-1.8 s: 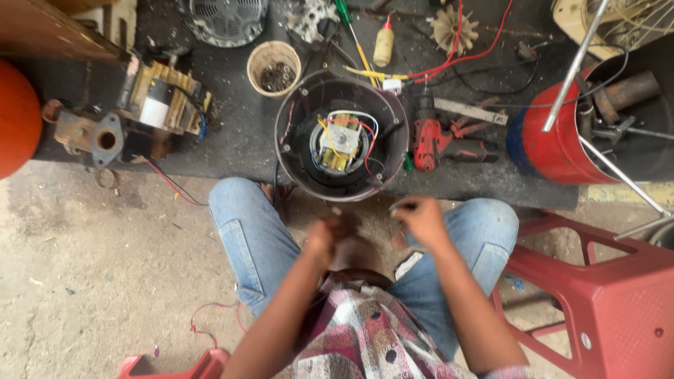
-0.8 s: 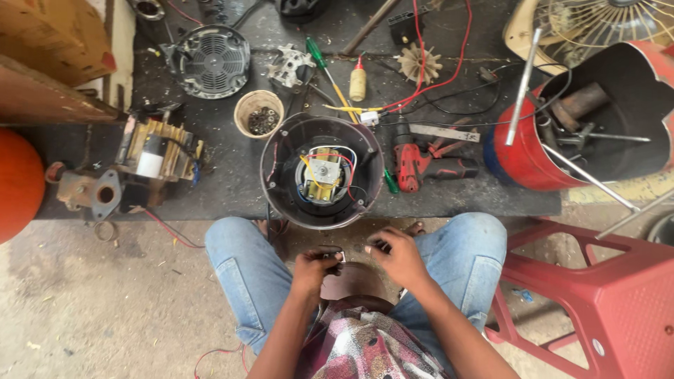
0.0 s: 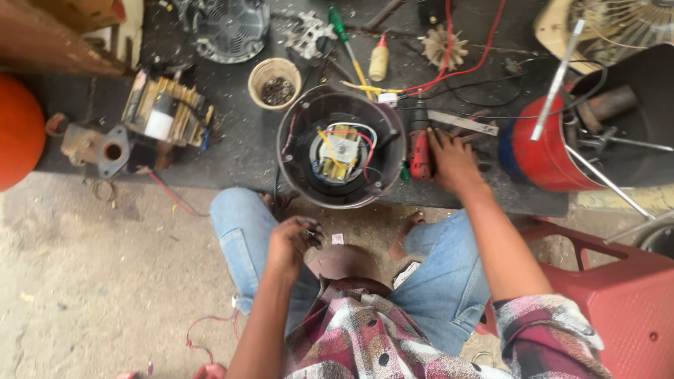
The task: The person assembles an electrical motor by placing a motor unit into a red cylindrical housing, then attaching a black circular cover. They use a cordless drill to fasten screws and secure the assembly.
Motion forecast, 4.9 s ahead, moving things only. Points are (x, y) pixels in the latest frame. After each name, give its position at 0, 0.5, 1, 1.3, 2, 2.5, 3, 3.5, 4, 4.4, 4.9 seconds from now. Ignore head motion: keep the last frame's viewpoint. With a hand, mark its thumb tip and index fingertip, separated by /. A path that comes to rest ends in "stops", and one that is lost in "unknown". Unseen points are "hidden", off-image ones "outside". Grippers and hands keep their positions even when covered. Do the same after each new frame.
red cordless drill: (421, 153) (427, 159) (419, 62) (338, 87) (340, 97) (341, 99) stops
left hand: (304, 224)/(311, 222) (268, 119)/(289, 138) (298, 100)/(305, 136) (301, 104)/(313, 133) (302, 105)/(311, 132) (303, 107)/(310, 135) (306, 108)/(309, 135) (306, 108)/(311, 129) stops
right hand: (439, 175)/(433, 130) (441, 179)/(438, 137) (425, 102)/(422, 80) (348, 120)/(347, 111) (350, 129)/(349, 111) (352, 130)/(352, 115) (346, 131)/(345, 109) (355, 133)/(356, 116) (357, 135)/(355, 118) (354, 134)/(352, 121) (353, 133)/(348, 119)

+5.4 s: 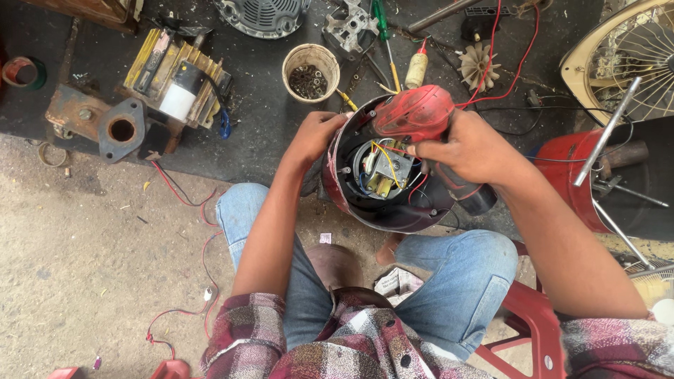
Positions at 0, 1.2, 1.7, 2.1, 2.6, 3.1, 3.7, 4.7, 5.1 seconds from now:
red cordless drill: (419, 117) (509, 233) (584, 314) (571, 302) (578, 305) (583, 301) (580, 306) (519, 211) (468, 200)
small metal screw: hidden hidden (412, 256) (412, 253) (413, 250) (412, 245) (410, 244) (400, 213) hidden
left hand: (347, 114)/(349, 125) (375, 263)/(378, 256) (406, 257)/(409, 250) (405, 256)/(407, 247) (416, 256)/(415, 244) (417, 255)/(422, 243) (422, 251)/(426, 239) (390, 224)/(380, 231) (391, 226)/(381, 227)
right hand: (416, 151)/(411, 141) (499, 266)/(508, 230) (569, 344)/(585, 296) (554, 342)/(559, 300) (553, 342)/(563, 288) (557, 333)/(560, 292) (543, 332)/(548, 282) (527, 255)/(515, 229) (489, 238)/(479, 215)

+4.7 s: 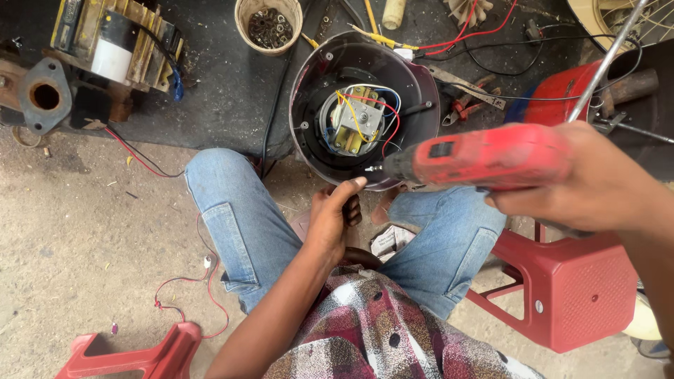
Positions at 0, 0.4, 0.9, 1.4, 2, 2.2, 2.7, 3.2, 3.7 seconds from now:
red cordless drill: (495, 158) (439, 150) (408, 151) (401, 147) (393, 154) (392, 156) (387, 167) (398, 160) (381, 167)
right hand: (501, 206)/(491, 178) (460, 190)/(451, 166) (428, 186)/(407, 141) (419, 180)/(406, 142) (409, 188)/(396, 147) (411, 190)/(398, 151) (409, 196)/(391, 148) (418, 190)/(401, 144) (405, 199)/(385, 147)

